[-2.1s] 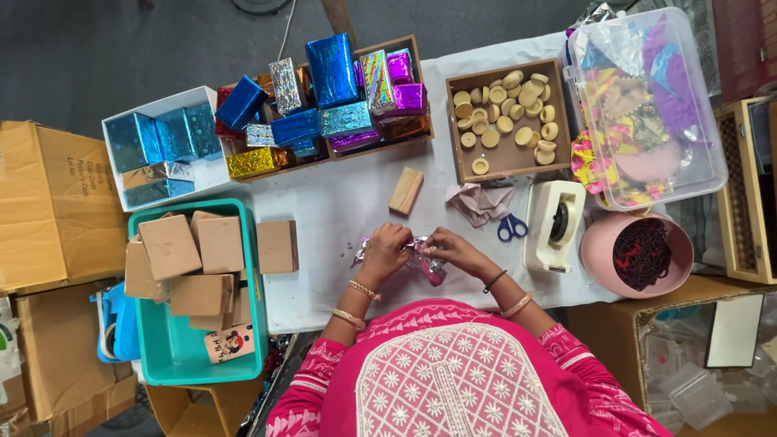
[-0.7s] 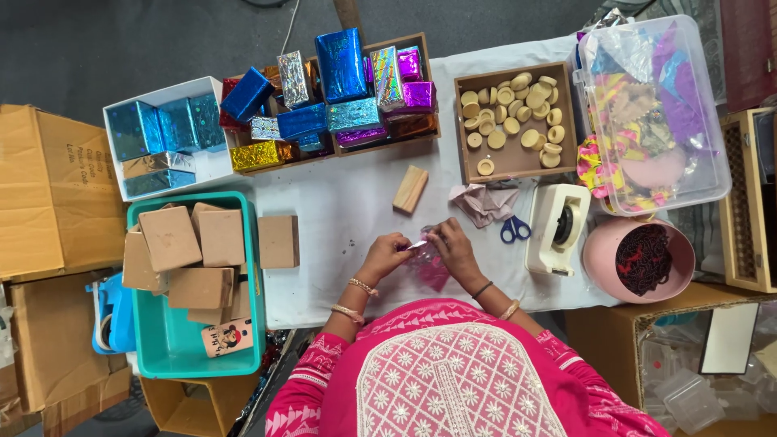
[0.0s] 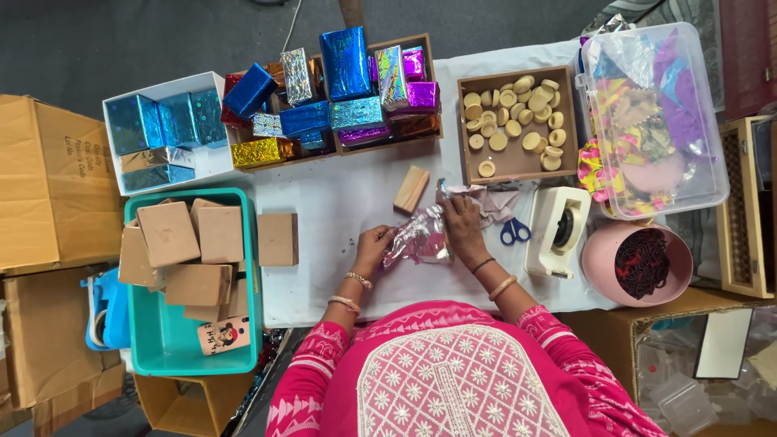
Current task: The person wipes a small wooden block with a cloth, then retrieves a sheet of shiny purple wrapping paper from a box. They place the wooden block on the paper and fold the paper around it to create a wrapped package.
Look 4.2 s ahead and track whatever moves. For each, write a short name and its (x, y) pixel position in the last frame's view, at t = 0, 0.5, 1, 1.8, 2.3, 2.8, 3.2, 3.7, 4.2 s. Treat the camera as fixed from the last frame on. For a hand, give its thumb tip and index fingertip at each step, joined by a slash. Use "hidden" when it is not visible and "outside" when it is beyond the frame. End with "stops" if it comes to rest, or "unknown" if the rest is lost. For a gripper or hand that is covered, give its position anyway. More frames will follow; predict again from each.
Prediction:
shiny purple and silver wrapping paper: (418, 237) (406, 243) (404, 242) (403, 244) (411, 243) (410, 243) (398, 241) (396, 235) (404, 233)
small blue and silver foil scrap: (442, 189) (421, 204) (424, 203) (424, 203) (422, 215) (400, 226) (342, 277) (248, 386) hidden
left hand: (395, 230)/(397, 232) (380, 217)/(378, 218) (370, 217)/(367, 222) (368, 227)/(364, 224) (412, 223)/(417, 217) (388, 222)/(394, 217) (339, 276)/(338, 267) (250, 382)/(246, 379) (271, 354)/(269, 352)
right hand: (442, 216)/(438, 202) (422, 246)/(428, 213) (423, 251)/(429, 210) (422, 250)/(427, 213) (423, 248)/(423, 220) (420, 250)/(422, 223) (417, 249)/(415, 221) (416, 248)/(415, 222) (419, 247)/(422, 218)

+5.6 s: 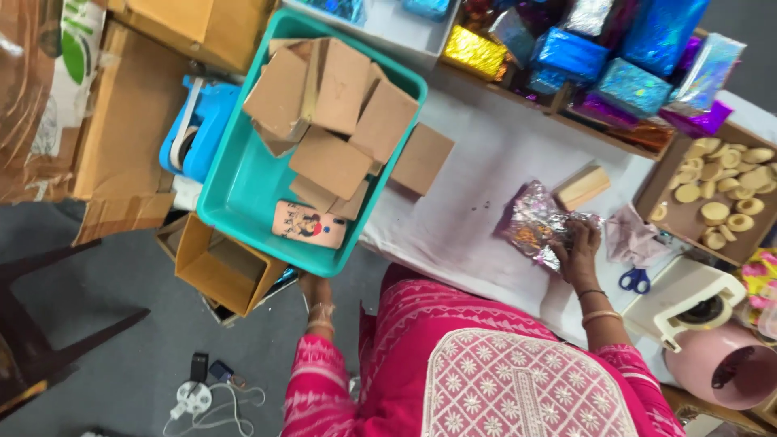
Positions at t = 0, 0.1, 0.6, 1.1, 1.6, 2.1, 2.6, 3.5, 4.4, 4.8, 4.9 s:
shiny purple and silver wrapping paper: (543, 225) (538, 225) (530, 234) (540, 240) (542, 234) (547, 235) (551, 232) (539, 229) (546, 239) stops
left hand: (322, 262)/(319, 263) (344, 274)/(341, 276) (489, 260)/(485, 259) (518, 257)/(535, 220) (514, 258)/(534, 218) (513, 259)/(539, 218) (520, 261)/(545, 215) (513, 263)/(543, 216) (515, 263)/(539, 218) (511, 263)/(536, 220) (517, 247)/(528, 210)
right hand: (549, 242)/(570, 221) (548, 245)/(569, 223) (538, 254)/(559, 229) (550, 257)/(574, 232) (581, 219)/(589, 219) (597, 219)/(601, 220) (581, 262)/(596, 247) (578, 234)/(588, 230) (573, 249)/(580, 238) (549, 250)/(556, 223) (542, 256)/(544, 217)

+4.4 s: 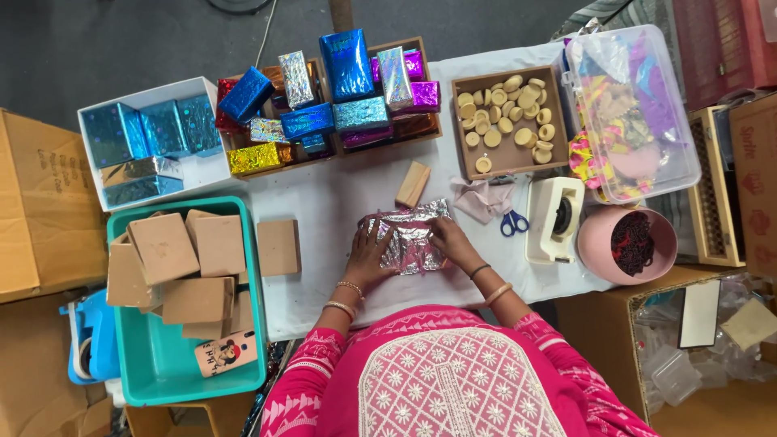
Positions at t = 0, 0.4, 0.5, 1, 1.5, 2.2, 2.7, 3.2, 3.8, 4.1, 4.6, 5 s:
shiny purple and silver wrapping paper: (408, 239) (409, 243) (407, 242) (412, 243) (411, 241) (414, 238) (415, 236) (394, 238) (401, 243) (405, 237) (396, 231) (395, 227)
small wooden block: (413, 185) (413, 185) (413, 185) (413, 185) (413, 185) (413, 185) (413, 185) (414, 178) (410, 178) (427, 180) (433, 187) (437, 188)
left hand: (399, 272)/(392, 227) (398, 274)/(392, 230) (390, 260)/(374, 228) (378, 257)/(369, 252) (375, 265)/(369, 257) (402, 253)/(404, 227) (396, 264)/(408, 235) (398, 265)/(399, 240) (407, 268)/(423, 251) (410, 269)/(413, 244) (410, 258)/(408, 223) (414, 253)/(411, 220)
right hand: (433, 234)/(433, 222) (416, 247)/(405, 223) (416, 254)/(395, 224) (396, 251)/(378, 227) (395, 259)/(375, 224) (402, 258)/(396, 241) (451, 225)/(455, 218) (403, 195)/(422, 156) (410, 198)/(413, 159) (427, 196)/(436, 168) (430, 200)/(444, 181) (434, 202)/(448, 186)

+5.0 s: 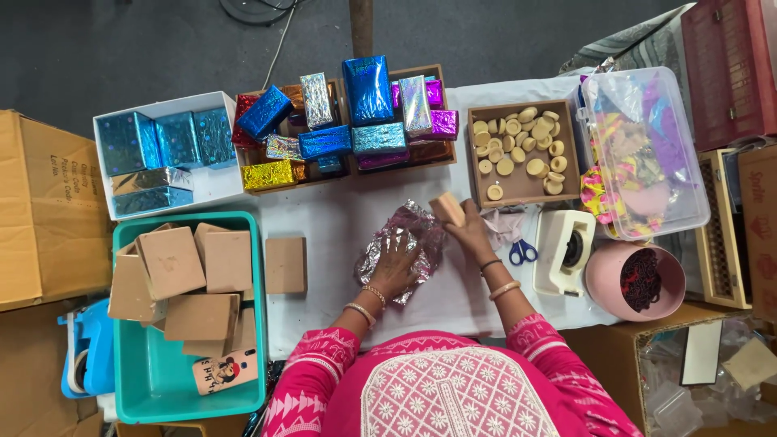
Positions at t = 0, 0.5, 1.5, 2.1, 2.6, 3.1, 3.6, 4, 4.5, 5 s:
shiny purple and silver wrapping paper: (403, 248) (406, 247) (412, 249) (408, 246) (407, 244) (413, 224) stops
small wooden block: (448, 211) (417, 222) (407, 241) (406, 242) (409, 242) hidden hidden hidden hidden hidden
left hand: (421, 275)/(419, 241) (429, 259)/(405, 220) (399, 259)/(391, 229) (393, 256)/(388, 227) (371, 273)/(385, 255) (391, 232)/(384, 230) (403, 251)/(416, 233) (411, 248)/(418, 224) stops
right hand: (444, 225)/(458, 210) (417, 239)/(425, 213) (412, 256)/(416, 227) (417, 258)/(416, 227) (443, 271)/(426, 254) (434, 240)/(441, 236) (433, 234)/(439, 223) (438, 225)/(443, 226) (440, 226)/(443, 234) (442, 228)/(443, 216)

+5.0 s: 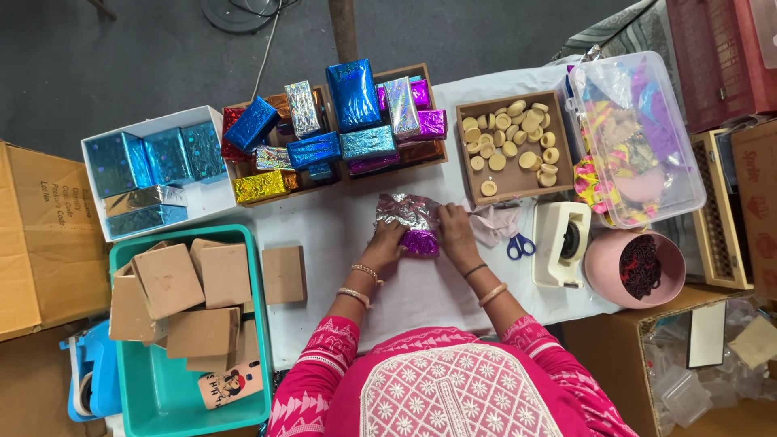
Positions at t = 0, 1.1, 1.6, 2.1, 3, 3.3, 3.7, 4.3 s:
left hand: (404, 250)/(409, 228) (402, 205)/(410, 183) (403, 221)/(405, 218) (401, 240)/(404, 233) (395, 251)/(406, 236) (396, 251)/(409, 233) (399, 248)/(409, 234) (373, 245)/(379, 239)
right hand: (436, 227)/(436, 215) (413, 257)/(413, 228) (413, 257)/(414, 230) (413, 256)/(415, 229) (436, 239)/(430, 232) (438, 245)/(436, 238) (449, 239)/(441, 233) (409, 250)/(411, 232)

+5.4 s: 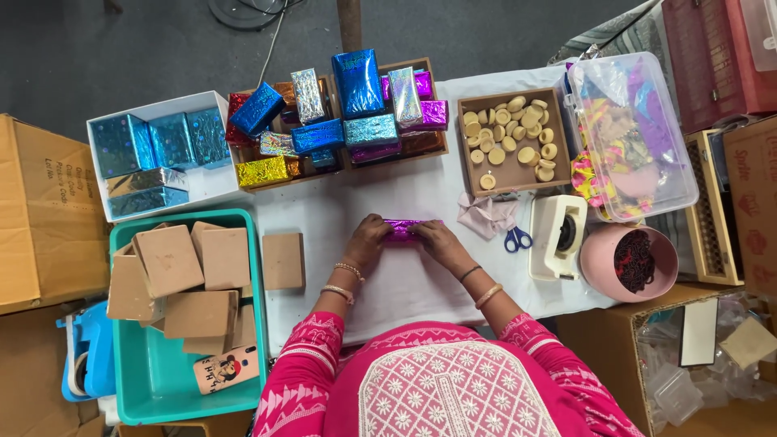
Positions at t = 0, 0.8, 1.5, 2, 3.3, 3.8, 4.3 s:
shiny purple and silver wrapping paper: (401, 229) (406, 230) (403, 231) (404, 231) (418, 233) stops
right hand: (422, 240)/(411, 227) (424, 239)/(423, 230) (416, 236)/(417, 224) (417, 236)/(418, 227) (439, 227)/(436, 219) stops

